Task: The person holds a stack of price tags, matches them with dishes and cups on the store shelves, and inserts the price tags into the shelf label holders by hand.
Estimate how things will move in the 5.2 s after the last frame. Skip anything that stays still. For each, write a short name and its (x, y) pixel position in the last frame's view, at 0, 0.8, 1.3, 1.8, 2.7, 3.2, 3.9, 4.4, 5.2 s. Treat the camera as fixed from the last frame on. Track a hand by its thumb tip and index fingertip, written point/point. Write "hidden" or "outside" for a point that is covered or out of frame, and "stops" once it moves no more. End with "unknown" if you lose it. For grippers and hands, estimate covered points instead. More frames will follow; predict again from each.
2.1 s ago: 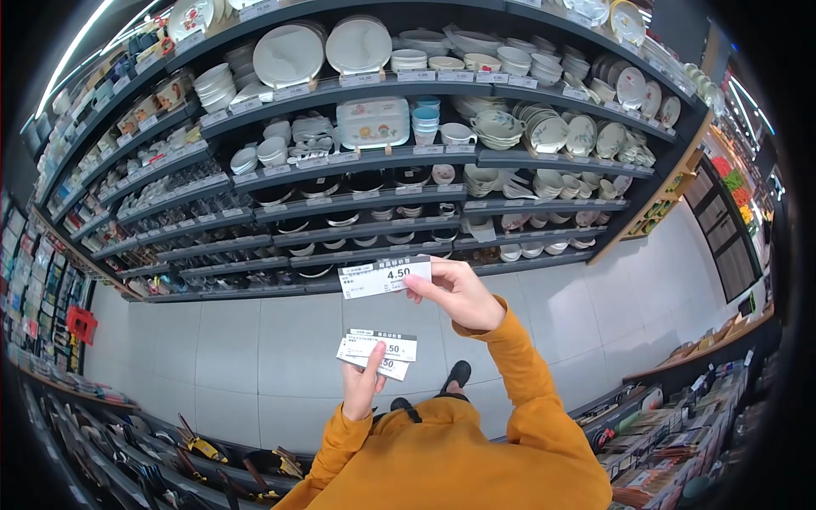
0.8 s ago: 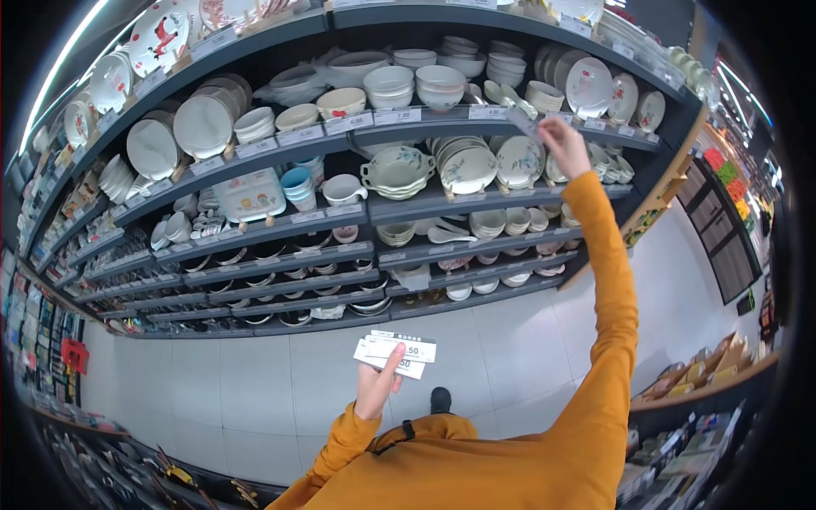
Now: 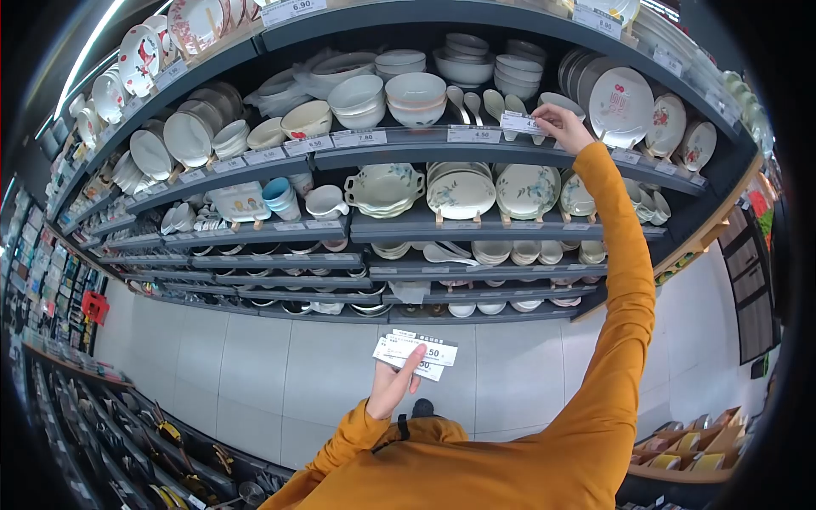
white 3.50 price tag: (422, 349) (351, 321) (199, 375) (149, 383) (343, 169) (413, 122) (425, 123) (422, 129) (409, 134)
white 32.50 price tag: hidden (337, 347) (188, 396) (145, 400) (208, 314) (251, 260) (262, 245) (259, 238) (245, 241)
left hand: (421, 348)/(425, 353) (344, 330)/(353, 327) (183, 398)/(192, 394) (137, 402)/(145, 399) (200, 316)/(215, 301) (246, 260)/(258, 266) (258, 246)/(269, 253) (253, 238)/(266, 244) (240, 243)/(252, 248)
right hand: (538, 122)/(535, 117) (368, 324)/(380, 322) (190, 384)/(203, 385) (137, 389)/(146, 390) (348, 174)/(353, 167) (423, 116)/(425, 114) (434, 120)/(439, 119) (434, 124)/(433, 119) (419, 126)/(416, 121)

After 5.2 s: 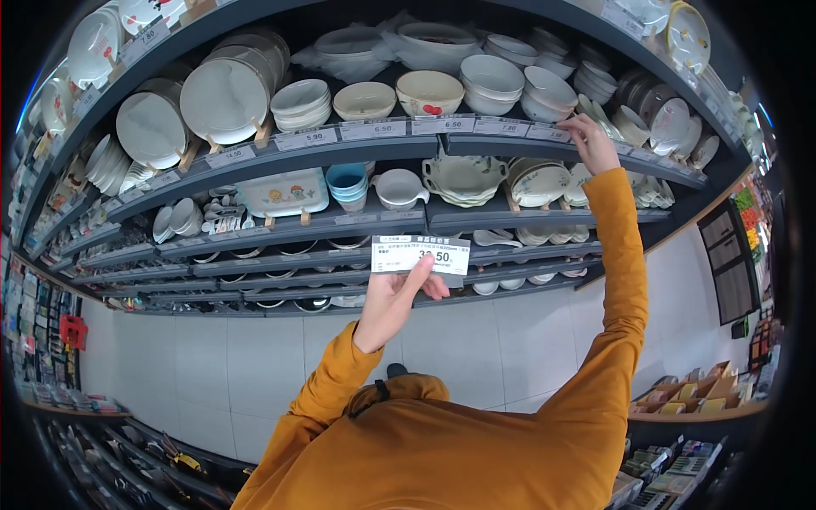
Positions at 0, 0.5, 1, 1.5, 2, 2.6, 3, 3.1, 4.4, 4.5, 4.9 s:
white 32.50 price tag: (420, 255) (390, 287) (275, 389) (418, 265) (467, 205) (474, 208) (464, 215) (464, 215) hidden hidden hidden
white 16.50 price tag: hidden hidden hidden (298, 355) (364, 273) (391, 252) (381, 251) (377, 254) (203, 313) (228, 274) (280, 220)
left hand: (428, 260)/(439, 265) (396, 295)/(409, 294) (279, 398)/(291, 391) (305, 362)/(321, 361) (375, 275)/(386, 279) (402, 255)/(411, 259) (393, 255)/(403, 256) (388, 257)/(398, 259) (186, 364)/(196, 359) (188, 374)/(197, 371) (217, 407)/(225, 406)
right hand: (570, 131)/(564, 124) (469, 245)/(454, 239) (289, 398)/(295, 387) (437, 271)/(439, 263) (481, 207)/(482, 203) (487, 209)/(486, 205) (484, 215)/(483, 209) (481, 216)/(483, 208) (215, 317)/(217, 312) (240, 281)/(242, 275) (292, 219)/(290, 213)

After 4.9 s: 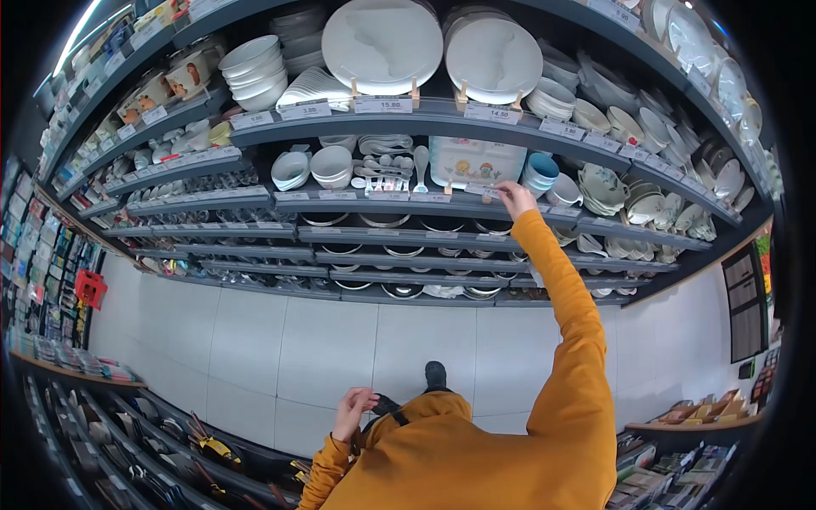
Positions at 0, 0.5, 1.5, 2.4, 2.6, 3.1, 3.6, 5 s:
left hand: (365, 392)/(371, 391) (460, 335)/(464, 334) (311, 433)/(315, 443) (242, 434)/(250, 440) (198, 414)/(203, 417) (132, 360)/(133, 359) (96, 312)/(101, 313) (57, 193)/(57, 191)
right hand: (499, 193)/(497, 186) (500, 193)/(495, 189) (416, 353)/(414, 353) (223, 371)/(225, 370) (178, 363)/(182, 363) (157, 328)/(158, 326) (105, 291)/(106, 289) (60, 236)/(62, 234)

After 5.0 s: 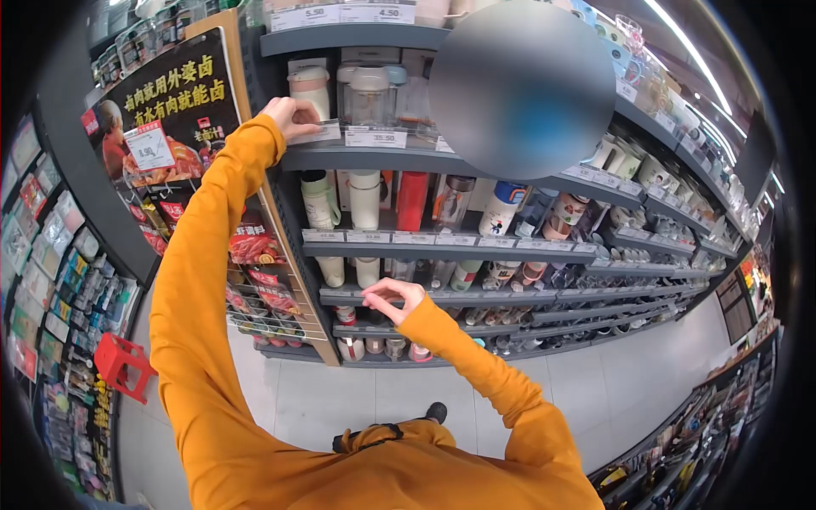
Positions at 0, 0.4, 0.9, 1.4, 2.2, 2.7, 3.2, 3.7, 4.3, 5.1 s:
bunch of white price tags: (314, 131) (313, 130) (339, 238) (369, 340) (369, 340) (365, 342) (374, 346) (377, 347) (377, 348) (302, 329)
blank white label card: hidden hidden (301, 135) (301, 135) (316, 139) (319, 134) (327, 118) (321, 129) (317, 136) (311, 138)
left hand: (317, 129)/(311, 123) (319, 122)/(315, 118) (315, 184)/(328, 173) (360, 334)/(359, 330) (327, 136)/(329, 118) (324, 124)/(320, 121) (330, 111)/(333, 108) (325, 118)/(325, 115) (312, 126)/(309, 125) (294, 335)/(306, 329)
right hand: (371, 300)/(369, 293) (361, 304)/(357, 299) (366, 294)/(363, 283) (373, 341)/(376, 336) (371, 344)/(377, 340) (369, 346)/(372, 341) (376, 351)/(380, 347) (380, 351)/(384, 348) (379, 354)/(384, 349) (324, 313)/(325, 307)

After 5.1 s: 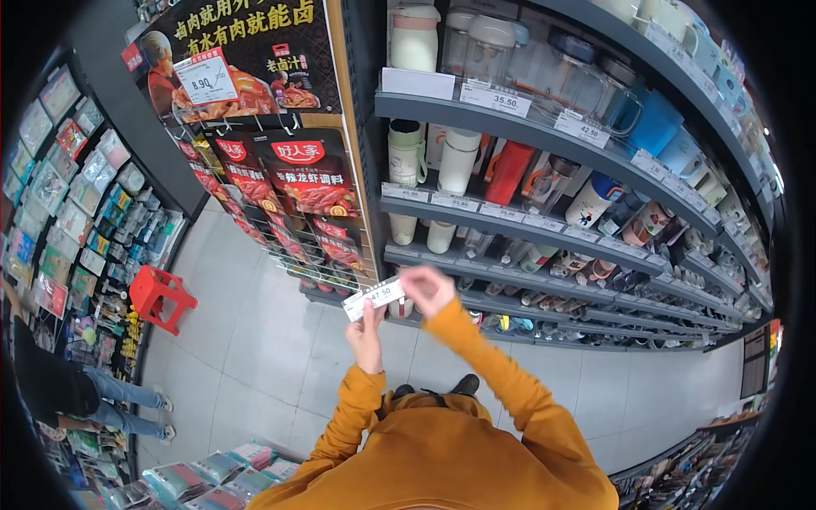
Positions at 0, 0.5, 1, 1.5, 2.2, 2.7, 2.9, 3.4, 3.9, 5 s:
bunch of white price tags: (374, 298) (372, 336) (383, 330) (425, 342) (437, 346) (521, 369) (536, 386) (544, 386) (588, 382) (586, 334)
white price tag: (455, 201) (448, 201) (433, 240) (432, 344) hidden hidden hidden hidden hidden hidden
white price tag: (581, 233) (581, 233) (581, 233) (581, 233) (581, 233) (581, 233) (581, 234) (600, 249) (583, 371) hidden
white 4.50 price tag: hidden hidden hidden hidden (675, 185) (675, 185) (675, 185) (675, 185) (675, 185) (696, 184)
left hand: (364, 303)/(376, 297) (374, 332)/(375, 329) (385, 323)/(390, 312) (420, 327)/(431, 324) (430, 325)/(442, 327) (520, 348)/(529, 350) (537, 366)/(546, 366) (542, 366)/(546, 356) (593, 371)/(593, 356) (593, 317)/(592, 305)
right hand: (403, 285)/(405, 277) (434, 190)/(439, 182) (439, 241)/(445, 238) (459, 286)/(458, 284) (468, 311)/(471, 312) (600, 250)/(608, 240) (597, 246)/(603, 236) (623, 267)/(624, 265) (608, 383)/(603, 380) (711, 203)/(712, 201)

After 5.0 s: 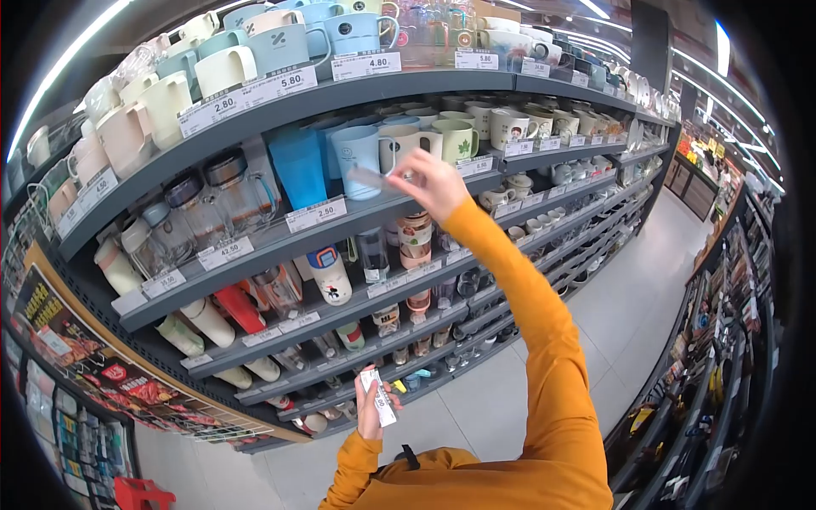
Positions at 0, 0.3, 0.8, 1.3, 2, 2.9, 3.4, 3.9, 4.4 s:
bunch of white price tags: (379, 398) (375, 394) (406, 391) (477, 371) (468, 363) (501, 332) (544, 340) (553, 332) (558, 319)
white 4.50 price tag: (374, 180) (386, 373) hidden hidden hidden hidden hidden hidden hidden
white price tag: (461, 254) (461, 254) (458, 255) (451, 249) (452, 311) (491, 337) hidden hidden hidden
left hand: (372, 381)/(372, 368) (367, 373)/(372, 366) (402, 375)/(402, 363) (467, 358)/(470, 349) (456, 352)/(461, 344) (499, 320)/(497, 321) (541, 330)/(533, 325) (546, 320)/(537, 320) (555, 305)/(545, 301)
right hand: (394, 184)/(398, 178) (398, 372)/(396, 371) (468, 259)/(468, 250) (472, 245)/(473, 243) (463, 308)/(462, 302) (506, 322)/(508, 328) (532, 250)/(530, 246) (524, 242)/(522, 243) (569, 231)/(564, 227)

